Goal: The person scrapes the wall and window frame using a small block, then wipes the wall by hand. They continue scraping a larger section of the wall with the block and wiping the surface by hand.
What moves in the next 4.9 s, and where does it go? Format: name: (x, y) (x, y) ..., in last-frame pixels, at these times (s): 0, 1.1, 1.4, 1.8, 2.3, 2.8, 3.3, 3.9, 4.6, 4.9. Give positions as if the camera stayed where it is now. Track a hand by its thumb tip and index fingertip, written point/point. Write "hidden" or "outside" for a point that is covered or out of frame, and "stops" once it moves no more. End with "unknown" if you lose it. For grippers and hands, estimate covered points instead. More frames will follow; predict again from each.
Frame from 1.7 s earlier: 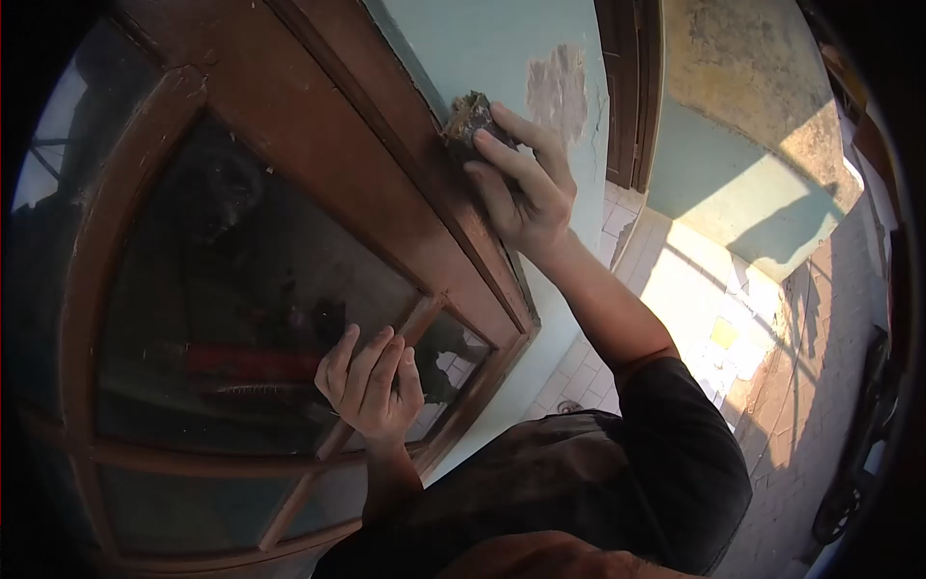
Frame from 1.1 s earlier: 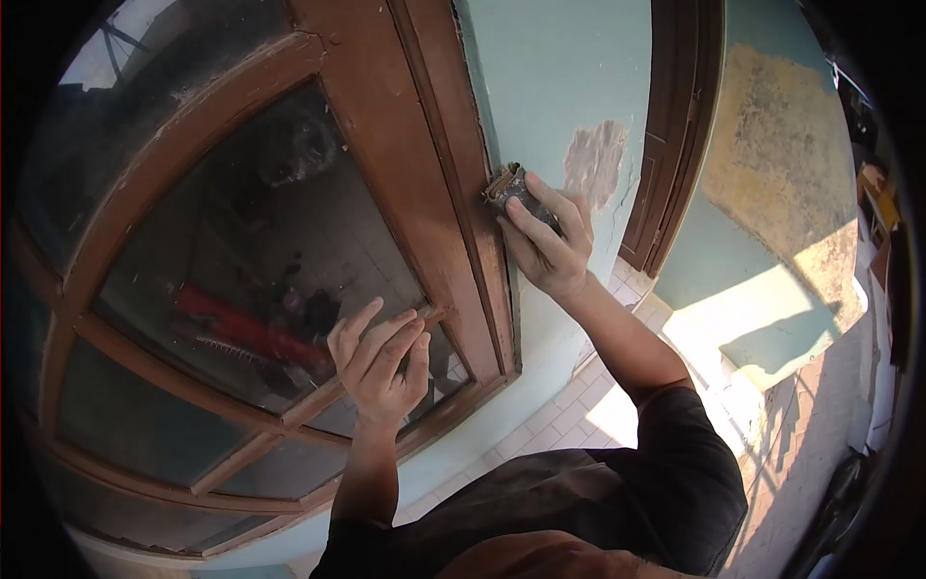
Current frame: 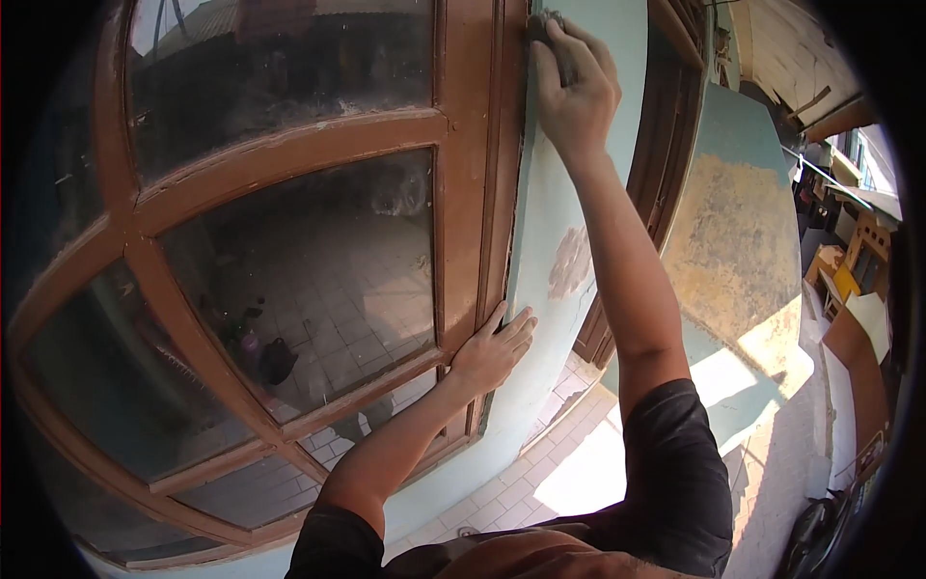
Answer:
dark sandpaper-wrapped wooden block: (550, 41) (549, 116) (552, 97) (556, 72) (560, 42) (552, 109) (550, 55) (546, 61) (540, 116) (539, 93)
left hand: (514, 362)/(527, 336) (507, 364)/(520, 342) (508, 363)/(522, 343) (510, 366)/(521, 347) (506, 367)/(517, 350) (502, 366)/(514, 349) (501, 365)/(512, 350) (499, 369)/(510, 355) (496, 375)/(507, 363) (494, 374)/(506, 361)
right hand: (539, 51)/(548, 28) (535, 127)/(537, 105) (541, 25)/(544, 4) (543, 27)/(544, 6) (543, 56)/(538, 34) (541, 126)/(528, 105) (550, 73)/(531, 54) (559, 81)/(529, 58) (552, 140)/(529, 117) (553, 119)/(529, 97)

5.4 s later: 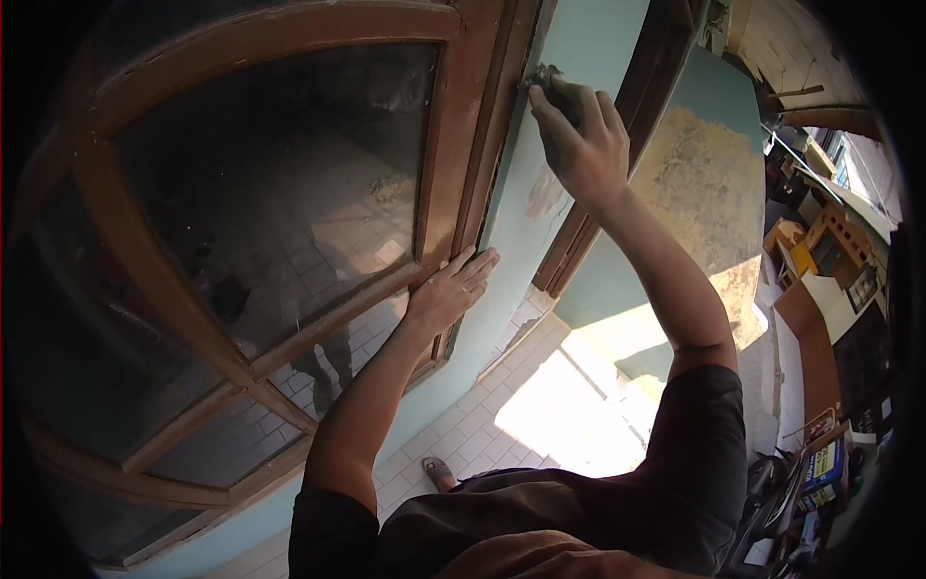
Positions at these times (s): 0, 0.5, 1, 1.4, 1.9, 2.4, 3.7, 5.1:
dark sandpaper-wrapped wooden block: (554, 96) (567, 125) (545, 103) (544, 76) outside hidden (543, 56) (567, 321)
left hand: (465, 294)/(476, 280) (472, 297)/(479, 280) (472, 296)/(480, 282) (474, 294)/(479, 283) (473, 293)/(477, 283) (470, 297)/(474, 288) (386, 449)/(370, 430) (564, 316)/(552, 292)
right hand: (554, 116)/(537, 92) (552, 135)/(563, 110) (526, 115)/(525, 93) (522, 87)/(519, 63) outside outside (522, 74)/(529, 50) (553, 294)/(541, 300)

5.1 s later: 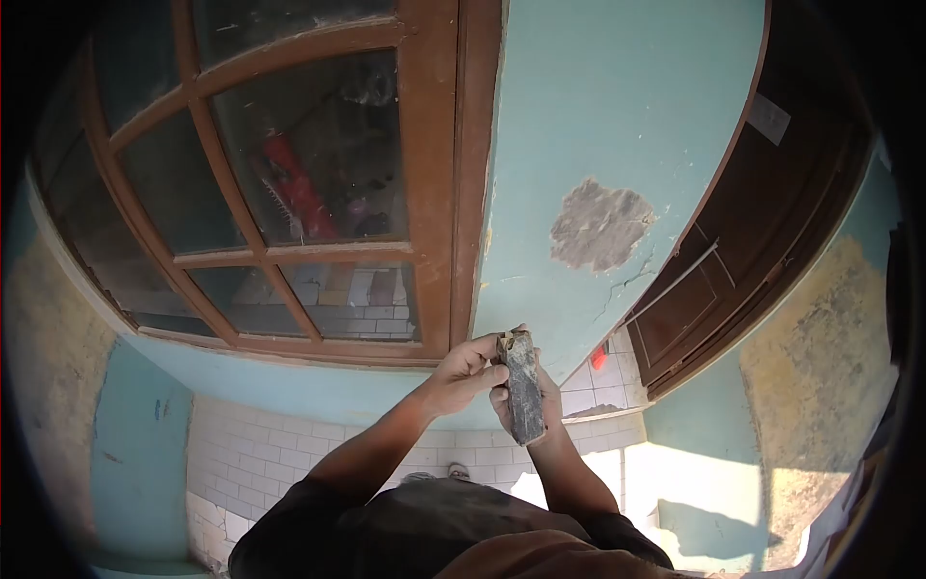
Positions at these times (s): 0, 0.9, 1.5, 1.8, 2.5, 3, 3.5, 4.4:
dark sandpaper-wrapped wooden block: (522, 386) (493, 74) (499, 2) (495, 59) (497, 57) (501, 70) (490, 132) (495, 70)
left hand: (507, 372)/(525, 345) (507, 82)/(489, 49) (510, 32)/outside (505, 82)/(482, 39) (503, 89)/(484, 38) (506, 101)/(489, 48) (494, 157)/(478, 109) (504, 104)/(482, 56)
right hand: (539, 353)/(512, 348) (696, 159)/(686, 151) (588, 69)/(615, 60) (587, 72)/(606, 66) (586, 76)/(599, 71) (585, 78)/(592, 73) (582, 81)/(589, 78) (569, 90)/(571, 85)

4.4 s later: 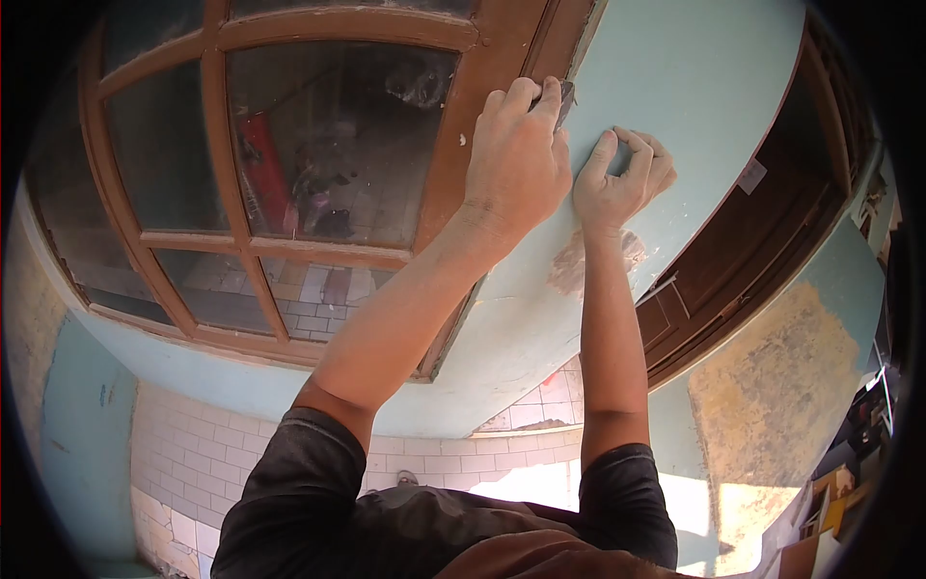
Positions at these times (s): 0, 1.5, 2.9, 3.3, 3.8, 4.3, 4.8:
dark sandpaper-wrapped wooden block: (558, 106) (483, 179) (456, 220) (552, 141) (566, 132) (559, 152) (569, 119)
left hand: (559, 140)/(548, 88) (458, 141)/(518, 120) (442, 180)/(497, 149) (516, 150)/(539, 126) (529, 270)/(562, 235) stops
right hand: (608, 136)/(612, 133) (461, 205)/(501, 209) (443, 232)/(482, 237) (537, 174)/(549, 106) (552, 181)/(556, 122) (544, 190)/(547, 134) (553, 159)/(567, 106)

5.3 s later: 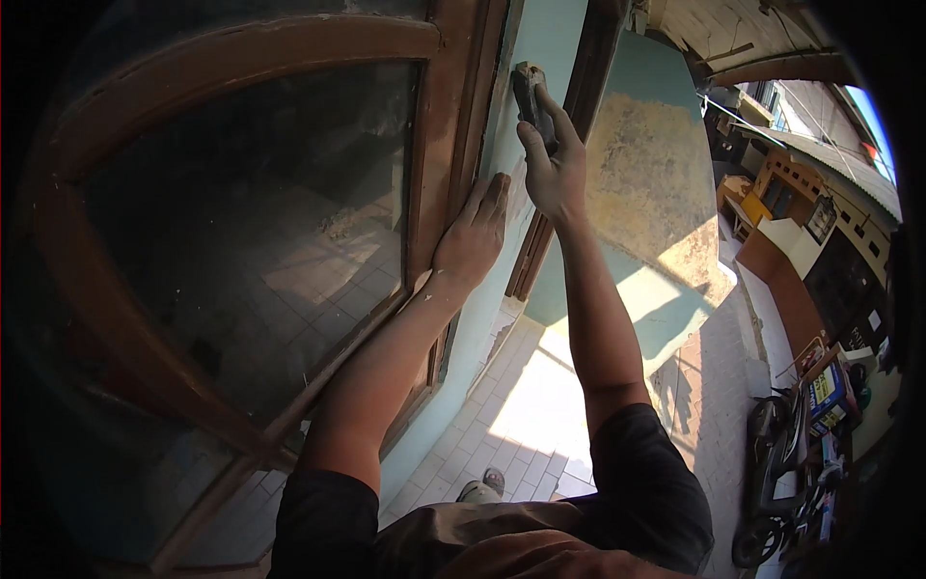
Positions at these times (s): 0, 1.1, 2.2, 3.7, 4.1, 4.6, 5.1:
dark sandpaper-wrapped wooden block: (532, 106) (518, 150) (518, 140) (608, 353) (611, 350) (626, 341) (624, 276)
left hand: (494, 228)/(501, 191) (482, 236)/(482, 208) (473, 261)/(480, 216) (536, 177)/(552, 128) (560, 176)/(548, 130) (524, 324)/(507, 318) (521, 279)/(520, 281)
right hand: (525, 126)/(539, 90) (512, 170)/(518, 128) (509, 162)/(516, 118) (612, 355)/(609, 348) (615, 346)/(610, 343) (628, 336)/(624, 337) (623, 275)/(625, 277)

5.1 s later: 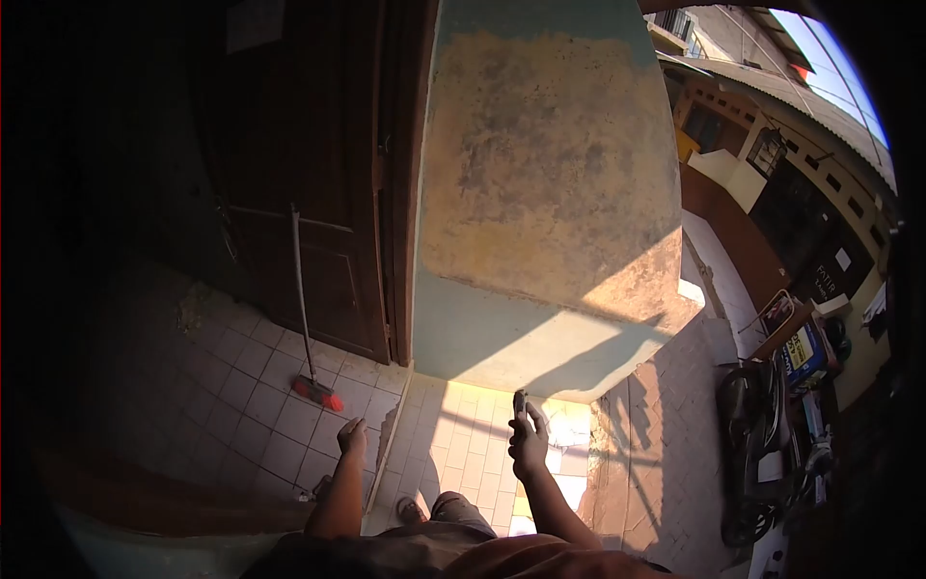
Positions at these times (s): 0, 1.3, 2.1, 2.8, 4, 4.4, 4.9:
dark sandpaper-wrapped wooden block: (521, 411) (459, 98) (505, 49) (521, 61) (525, 49) stops
left hand: (361, 420)/(360, 428) (432, 11)/outside outside (494, 6)/outside unknown
right hand: (519, 416)/(524, 405) (474, 101)/(465, 87) (495, 55)/(509, 40) (510, 67)/(526, 53) (517, 52)/(532, 39) (522, 53)/(537, 42) (525, 51)/(539, 39)

